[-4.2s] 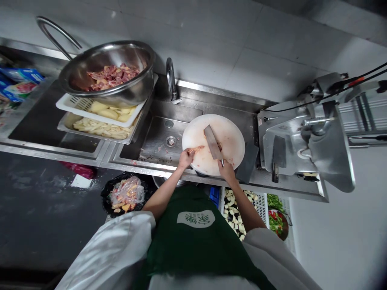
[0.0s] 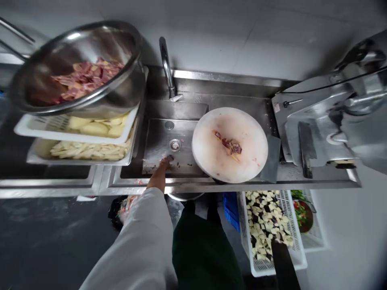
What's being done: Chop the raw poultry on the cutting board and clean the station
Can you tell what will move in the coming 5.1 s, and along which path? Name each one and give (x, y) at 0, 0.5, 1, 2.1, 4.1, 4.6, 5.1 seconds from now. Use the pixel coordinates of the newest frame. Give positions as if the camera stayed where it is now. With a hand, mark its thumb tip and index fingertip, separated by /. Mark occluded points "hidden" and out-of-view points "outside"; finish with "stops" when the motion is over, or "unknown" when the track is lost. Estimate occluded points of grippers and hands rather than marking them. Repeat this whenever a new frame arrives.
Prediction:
steel cleaver: hidden hidden (271, 180) hidden (218, 148) (228, 127) (218, 149)
raw poultry piece: hidden hidden (191, 145) hidden (226, 166) (227, 165) hidden

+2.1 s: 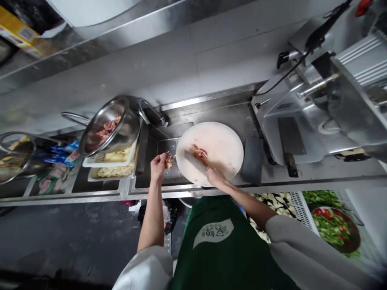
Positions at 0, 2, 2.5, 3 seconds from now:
steel cleaver: hidden (198, 157) (195, 140) (199, 157)

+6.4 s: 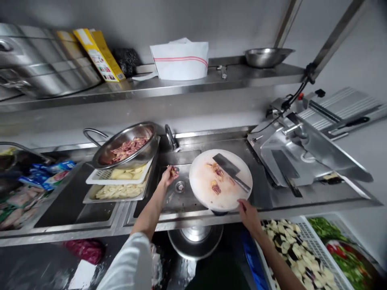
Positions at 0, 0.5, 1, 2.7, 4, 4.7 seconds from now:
steel cleaver: (229, 168) (229, 168) (227, 165) (211, 178) (223, 189) (225, 182)
raw poultry piece: (174, 172) (173, 150) hidden hidden (212, 185) (213, 186)
left hand: (171, 165)/(174, 168) (170, 144)/(173, 145) unknown
right hand: (241, 205)/(236, 204) (252, 205)/(249, 206) (237, 183)/(233, 176) (217, 187)/(217, 187) (234, 206)/(232, 200) (239, 197)/(238, 198)

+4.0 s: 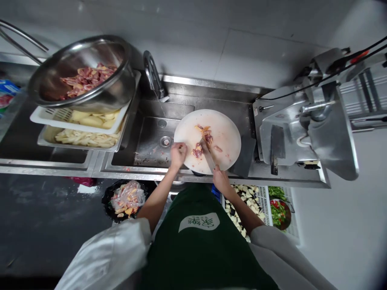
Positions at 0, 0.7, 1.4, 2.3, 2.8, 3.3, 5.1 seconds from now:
steel cleaver: (209, 155) (213, 150) (198, 144) (229, 159) (227, 154) (204, 143) (213, 149)
pile of chopped poultry: (207, 136) (207, 136) (207, 136) (207, 136) (211, 150) (203, 144) hidden
left hand: (186, 146)/(185, 147) (194, 155)/(197, 157) (160, 178)/(161, 177) (192, 141)/(192, 135) (210, 150)/(212, 143) (209, 144)/(206, 135) (116, 192)/(122, 193)
right hand: (215, 174)/(214, 167) (222, 166)/(221, 166) (208, 160)/(207, 157) (237, 177)/(237, 181) (226, 168)/(229, 173) (207, 162)/(205, 163) (206, 167)/(214, 161)

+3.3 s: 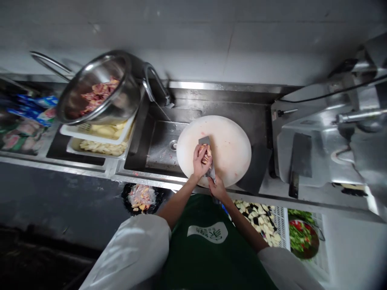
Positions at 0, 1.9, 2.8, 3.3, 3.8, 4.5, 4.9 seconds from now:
steel cleaver: (207, 155) (216, 162) (226, 166) (231, 168) (228, 167) (217, 144) (226, 143)
round white cutting board: (214, 151) (214, 151) (214, 151) (214, 151) (213, 155) (213, 134) (213, 132)
left hand: (211, 157)/(208, 146) (125, 196)/(130, 196) unknown
right hand: (208, 176)/(207, 176) (208, 181)/(217, 174) unknown

